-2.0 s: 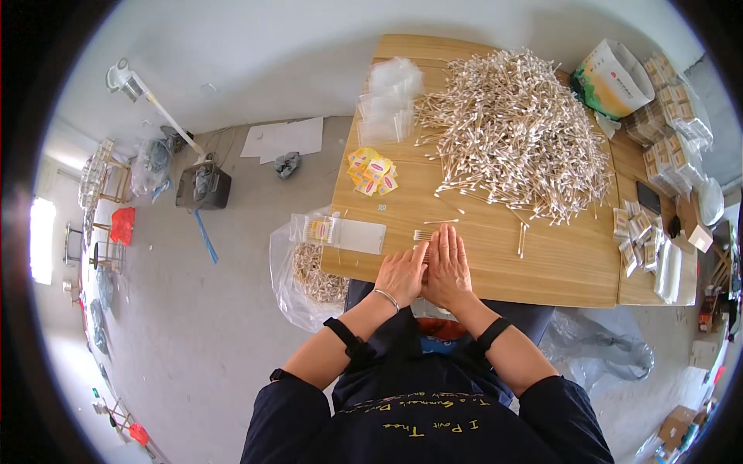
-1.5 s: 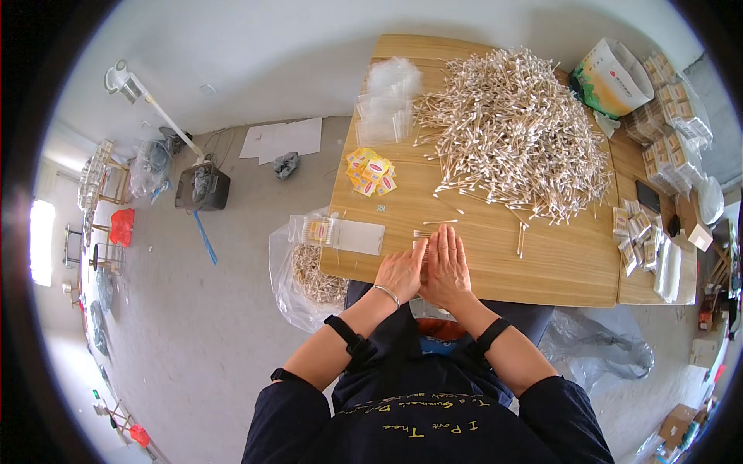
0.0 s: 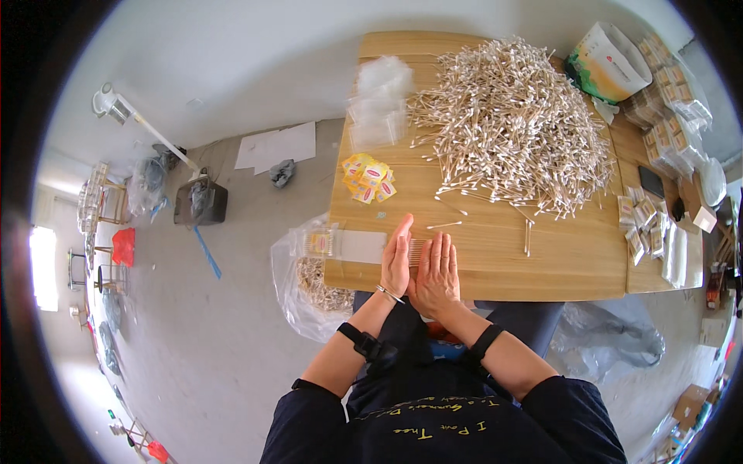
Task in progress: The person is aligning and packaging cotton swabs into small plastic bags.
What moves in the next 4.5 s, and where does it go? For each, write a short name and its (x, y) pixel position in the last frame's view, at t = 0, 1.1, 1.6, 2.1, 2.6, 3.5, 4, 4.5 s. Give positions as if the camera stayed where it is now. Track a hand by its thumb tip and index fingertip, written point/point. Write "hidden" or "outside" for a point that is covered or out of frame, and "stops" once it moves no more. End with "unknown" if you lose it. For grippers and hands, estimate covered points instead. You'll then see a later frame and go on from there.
bunch of cotton swabs: (419, 252) (367, 246) (368, 246) (347, 244) (336, 242) (320, 242) stops
left hand: (399, 235)/(407, 217) (349, 234)/(359, 216) (320, 235)/(307, 218) (320, 230)/(323, 219) (316, 229)/(324, 219) (296, 234)/(322, 218) (307, 229)/(313, 216) (438, 231)/(441, 202)
right hand: (408, 276)/(429, 242) (365, 275)/(379, 238) (362, 274)/(381, 236) (344, 275)/(363, 234) (332, 273)/(349, 234) (322, 240)/(343, 209) (334, 253)/(337, 216) (457, 231)/(456, 206)

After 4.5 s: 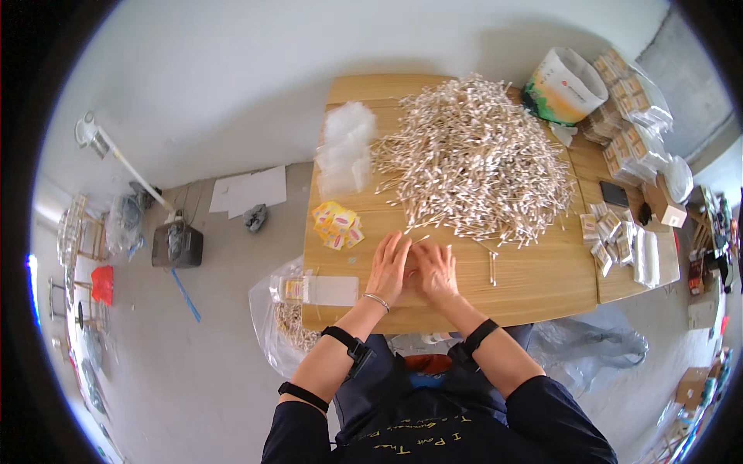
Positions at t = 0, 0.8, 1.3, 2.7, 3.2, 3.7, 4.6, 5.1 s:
bunch of cotton swabs: (413, 249) (423, 260) (411, 258) (424, 267) (420, 262) (428, 261) (410, 260) (408, 275)
left hand: (407, 269)/(408, 242) (409, 268)/(412, 262) (410, 269)/(412, 263) (416, 274)/(421, 265) (417, 273)/(421, 263) (418, 271)/(415, 252) (390, 256)/(385, 238) (388, 251)/(384, 237)
right hand: (425, 268)/(423, 244) (446, 255)/(440, 245) (421, 245)/(417, 237) (462, 250)/(460, 237) (435, 262)/(430, 252) (458, 257)/(458, 253) (406, 275)/(424, 239) (401, 303)/(415, 262)

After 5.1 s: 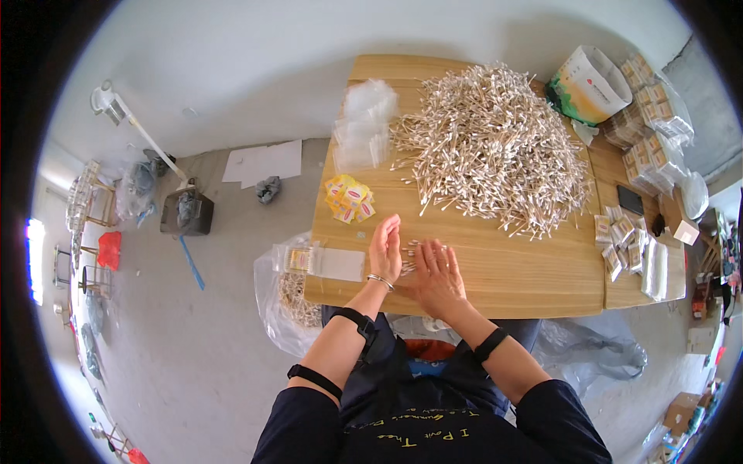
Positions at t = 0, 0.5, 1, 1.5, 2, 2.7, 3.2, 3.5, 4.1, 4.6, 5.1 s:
left hand: (396, 231)/(394, 217) (394, 231)/(393, 218) (394, 229)/(395, 217) (393, 229)/(395, 218) (394, 242)/(390, 224) (395, 235)/(396, 218) (390, 236)/(396, 219) (381, 234)/(389, 218) stops
right hand: (405, 285)/(422, 245) (404, 279)/(423, 239) (408, 286)/(425, 247) (410, 286)/(429, 247) (448, 261)/(471, 229) (440, 246)/(442, 222) (435, 244)/(438, 223) (418, 259)/(424, 232) (432, 247)/(440, 223) (424, 248)/(428, 224) (426, 250)/(423, 231)

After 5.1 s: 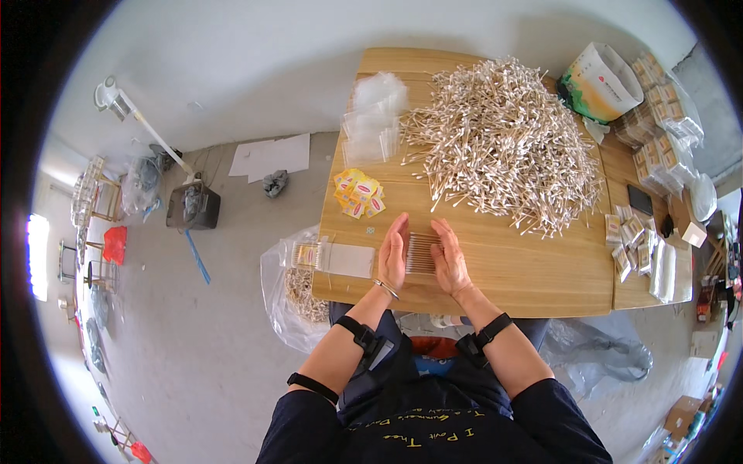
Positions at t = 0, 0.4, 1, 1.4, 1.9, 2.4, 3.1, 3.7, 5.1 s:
right hand: (437, 246)/(434, 227) (440, 246)/(435, 238) (440, 247)/(434, 235) (448, 245)/(440, 232) (427, 266)/(427, 240) (436, 254)/(432, 232) (457, 247)/(454, 229) (424, 256)/(425, 234) (441, 248)/(451, 224)

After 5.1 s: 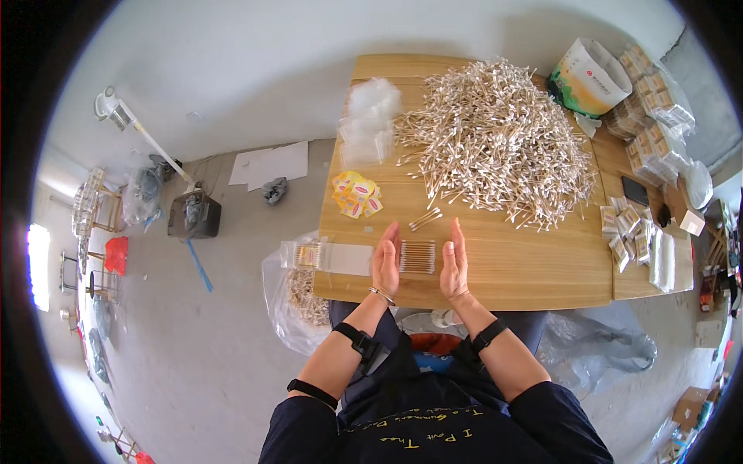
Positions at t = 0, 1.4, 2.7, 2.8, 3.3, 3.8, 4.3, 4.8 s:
right hand: (438, 244)/(447, 221) (403, 283)/(423, 242) unknown

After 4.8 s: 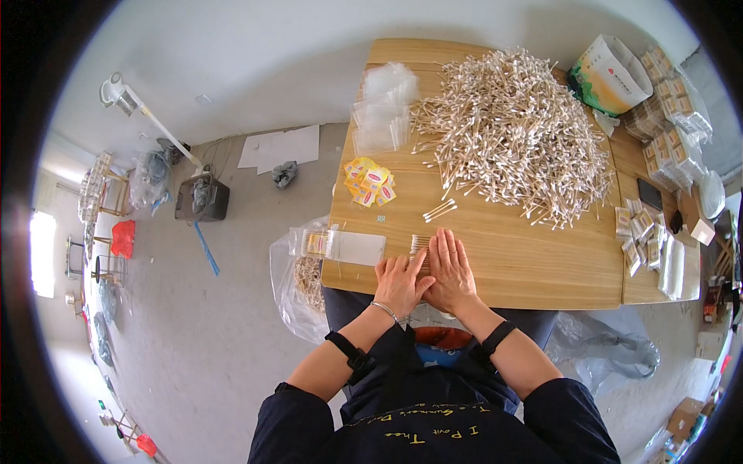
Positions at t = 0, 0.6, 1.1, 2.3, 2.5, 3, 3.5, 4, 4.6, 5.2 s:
bunch of cotton swabs: (423, 251) (424, 250) (426, 252) (422, 256) (421, 257) (414, 262) (388, 250) (362, 248) stops
left hand: (433, 278)/(423, 250) (433, 273)/(421, 246) (429, 266)/(421, 241) (416, 228)/(415, 224) (411, 227)/(411, 219) (398, 246)/(404, 228) (373, 231)/(381, 216) (339, 234)/(352, 217) unknown

